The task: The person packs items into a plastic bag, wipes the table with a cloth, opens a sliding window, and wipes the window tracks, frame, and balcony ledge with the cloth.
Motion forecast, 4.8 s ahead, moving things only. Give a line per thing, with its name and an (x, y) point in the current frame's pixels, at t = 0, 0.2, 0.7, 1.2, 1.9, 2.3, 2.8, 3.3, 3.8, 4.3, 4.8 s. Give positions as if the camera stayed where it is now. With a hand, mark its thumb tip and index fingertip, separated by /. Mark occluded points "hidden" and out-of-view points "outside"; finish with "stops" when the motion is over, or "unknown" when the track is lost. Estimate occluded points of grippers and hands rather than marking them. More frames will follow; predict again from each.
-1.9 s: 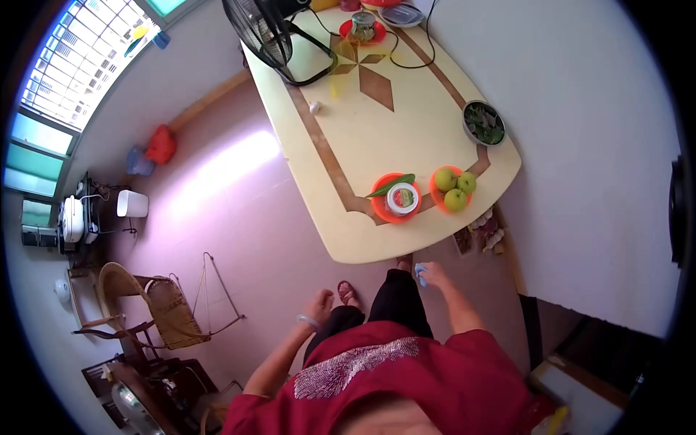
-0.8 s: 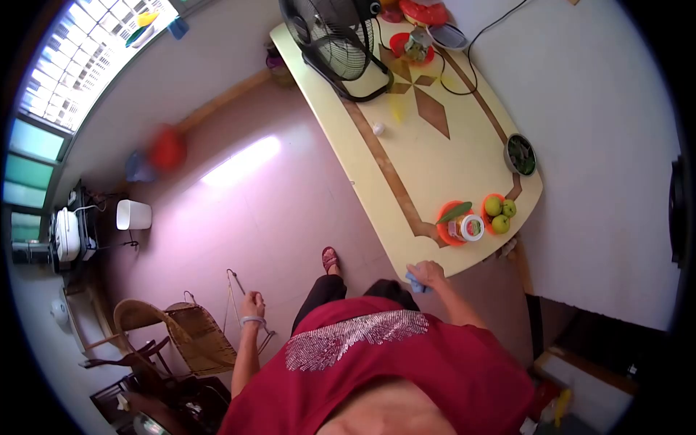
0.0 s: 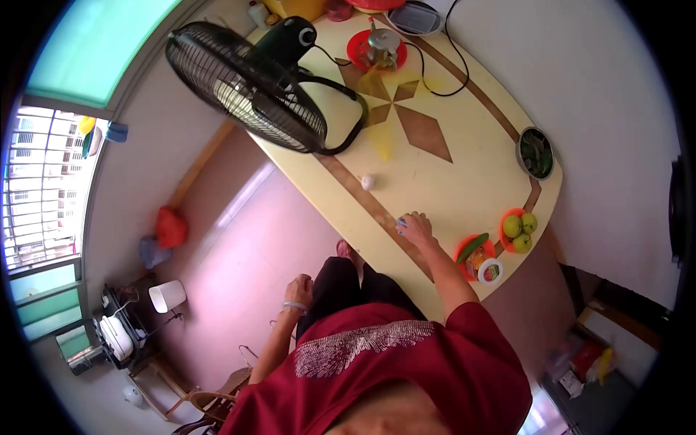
blue cloth: (401, 225) (398, 223) (408, 221) (408, 221) (408, 218) (377, 235) (316, 256) (339, 252) (333, 255) (262, 255) (192, 244)
thin yellow plastic bag: (376, 114) (376, 114) (375, 101) (376, 144) (338, 253) (342, 261) (331, 272) (342, 264) (336, 244) (280, 252) (182, 273)
white garlic bulb: (368, 182) (368, 182) (368, 182) (368, 182) (368, 182) (368, 182) (411, 178) (448, 175) (515, 192) (515, 192) hidden
left hand: (311, 281)/(309, 279) (328, 251)/(327, 249) (334, 201)/(333, 200) (344, 166)/(352, 176) (302, 233)/(292, 208) (341, 261)/(335, 238) (328, 257)/(315, 244) (351, 253)/(337, 239) (344, 254)/(330, 244) (263, 257)/(256, 255) (188, 238)/(183, 240)
right hand: (398, 228)/(405, 221) (396, 209)/(403, 208) (375, 103)/(378, 100) (397, 152)/(399, 146) (404, 241)/(409, 225) (380, 235)/(381, 227) (361, 185)/(361, 176) (446, 177)/(455, 173) (472, 189)/(487, 185) (347, 55)/(347, 53) (200, 18)/(214, 20)

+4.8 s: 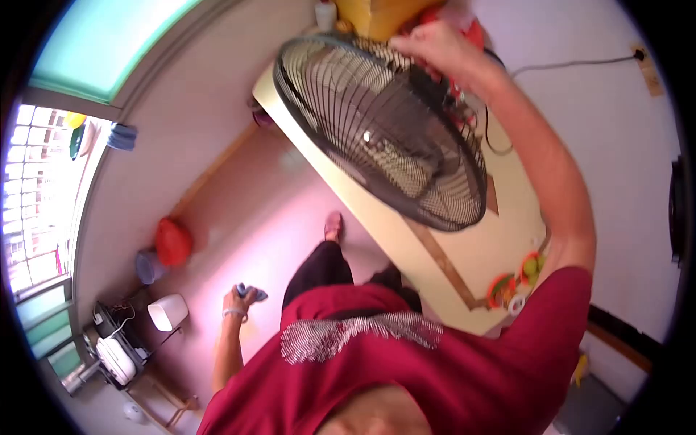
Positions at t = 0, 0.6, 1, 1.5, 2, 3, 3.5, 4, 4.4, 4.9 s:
blue cloth: (252, 293) (263, 290) (288, 274) (289, 294) (310, 178) (344, 115) (340, 93) (343, 80) stops
thin yellow plastic bag: (248, 328) (249, 320) (236, 311) (216, 296) (255, 217) (299, 90) (278, 80) (288, 54) stops
black electric fan: (386, 128) (413, 154) (496, 257) (535, 315) (527, 315) (533, 314) stops
red patterned plate: (436, 91) (436, 91) (436, 91) (436, 91) (436, 91) (499, 152) stops
clear plastic pouch: hidden hidden hidden hidden hidden outside outside outside (557, 76) (567, 79)
left hand: (255, 291)/(242, 290) (268, 288)/(254, 284) (296, 274)/(281, 268) (296, 296)/(278, 283) (323, 166)/(301, 160) (355, 105)/(350, 92) (349, 83)/(344, 78) (434, 25)/(427, 21) (500, 7)/outside outside
right hand: (393, 42)/(415, 61) (447, 94)/(478, 113) (571, 251)/(574, 263) (618, 343)/(613, 351) (612, 339)/(613, 341) (546, 119)/(550, 121) (495, 10)/(507, 19) (521, 14)/(518, 15) (581, 111)/(579, 108) (568, 102)/(574, 112)

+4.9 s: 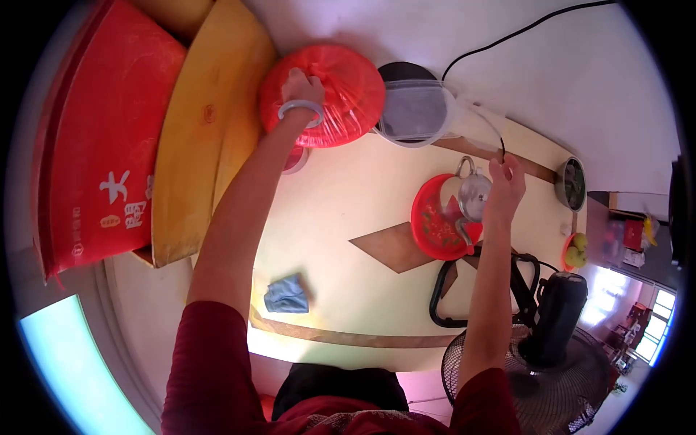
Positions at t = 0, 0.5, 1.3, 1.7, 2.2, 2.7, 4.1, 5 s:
red plastic bag: (322, 95) (347, 234) (347, 342) (348, 340) (348, 350) (343, 356) (320, 355) (340, 350)
left hand: (312, 75)/(301, 74) (316, 244)/(327, 230) (327, 371)/(322, 367) (332, 366)/(327, 364) (323, 397)/(321, 394) (325, 386)/(321, 380) (316, 388)/(309, 381) (290, 400)/(290, 399)
right hand: (494, 159)/(505, 154) (398, 243)/(385, 225) (361, 361)/(353, 357) (366, 361)/(357, 353) (354, 363)/(355, 360) (352, 388)/(360, 385) (346, 359)/(345, 356) (465, 231)/(459, 238)

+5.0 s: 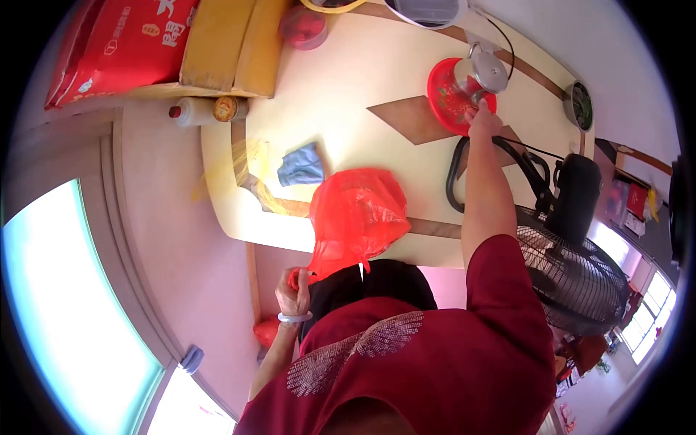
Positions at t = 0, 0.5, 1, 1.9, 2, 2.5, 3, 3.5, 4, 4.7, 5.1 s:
steel teapot: (482, 73) (441, 66) (324, 72) (330, 74) stops
red plastic bag: (358, 215) (355, 213) (350, 216) (354, 233) (353, 237) (352, 272) (372, 270) (378, 254) (369, 259) (368, 248) (367, 243)
left hand: (302, 269)/(302, 271) (302, 260)/(302, 262) (302, 269)/(301, 269) (325, 283)/(327, 258) (318, 283)/(323, 262) (284, 273)/(293, 275) (322, 281)/(333, 275) (315, 277)/(325, 274) (314, 290)/(311, 274) (395, 291)/(396, 283) (330, 282)/(344, 246)
right hand: (482, 99)/(477, 108) (442, 103)/(439, 102) (354, 87)/(357, 97) (341, 231)/(336, 219) (359, 214)/(360, 199) (420, 270)/(423, 262) (343, 277)/(345, 275) (416, 251)/(419, 239) (393, 250)/(391, 240) (372, 281)/(372, 264) (388, 258)/(387, 239)

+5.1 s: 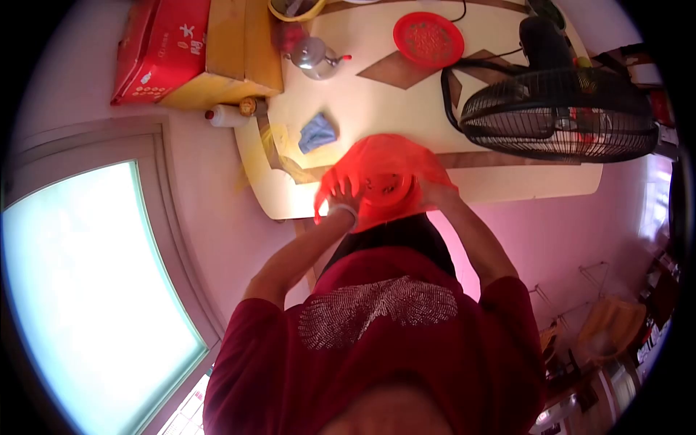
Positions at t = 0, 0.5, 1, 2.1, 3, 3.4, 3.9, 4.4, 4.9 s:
red patterned plate: (428, 40) (428, 40) (428, 40) (428, 40) (428, 40) (428, 40) (428, 40) (428, 40) (405, 29)
red plastic bag: (383, 179) (381, 175) (380, 173) (377, 163) (364, 155) (377, 165) (373, 150) (373, 140) (373, 143)
stack of red and orange plates: (384, 186) (379, 176) (380, 172) (378, 171) (359, 184) (385, 59) (430, 26) (430, 31) (427, 26)
left hand: (355, 222)/(361, 183) (347, 186)/(356, 165) (351, 156)/(353, 136) (338, 148)/(342, 129) (326, 157)/(335, 140) (333, 187)/(343, 170) (350, 184)/(357, 163) (351, 167)/(364, 149) (337, 172)/(342, 159)
right hand: (410, 193)/(404, 176) (410, 184)/(409, 173) (395, 167)/(400, 152) (379, 155)/(376, 137) (399, 188)/(386, 161) (412, 74)/(424, 69) (441, 34)/(445, 49) (437, 42)/(436, 62) (430, 39)/(431, 50)

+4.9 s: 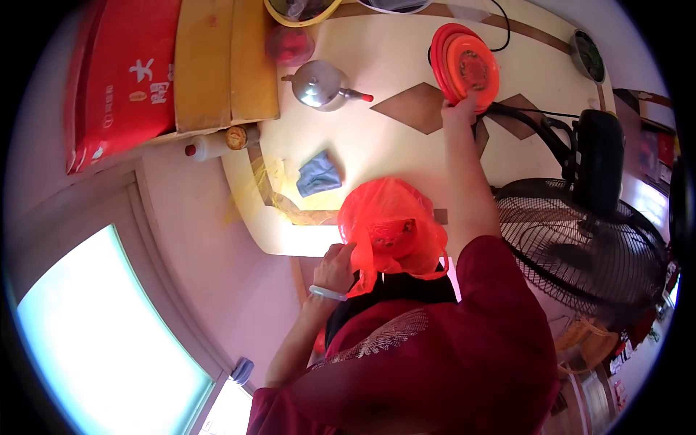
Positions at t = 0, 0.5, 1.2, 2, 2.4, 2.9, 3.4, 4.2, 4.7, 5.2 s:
red patterned plate: (440, 63) (383, 173) hidden hidden hidden hidden hidden hidden hidden hidden
red plastic bag: (389, 228) (376, 259) (380, 273) (382, 277) (383, 251) (373, 264) (367, 351) (373, 283) (389, 286) (390, 259)
stack of red and orange plates: (470, 69) (403, 182) (407, 270) (375, 253) (371, 251) (365, 266) (366, 346) hidden hidden hidden
left hand: (347, 260)/(353, 244) (328, 279)/(338, 264) (351, 284)/(357, 261) (350, 294)/(352, 267) (351, 296)/(352, 268) (339, 295)/(332, 277) (343, 351)/(353, 341) (394, 299)/(383, 277) (378, 321)/(373, 305) (401, 285)/(404, 280)
right hand: (470, 87)/(466, 96) (432, 204)/(410, 208) (424, 273)/(446, 272) (399, 244)/(413, 234) (401, 243)/(413, 233) (437, 257)/(446, 249) (394, 351)/(401, 358) (412, 292)/(402, 277) (400, 282)/(394, 273) (391, 275)/(386, 268)

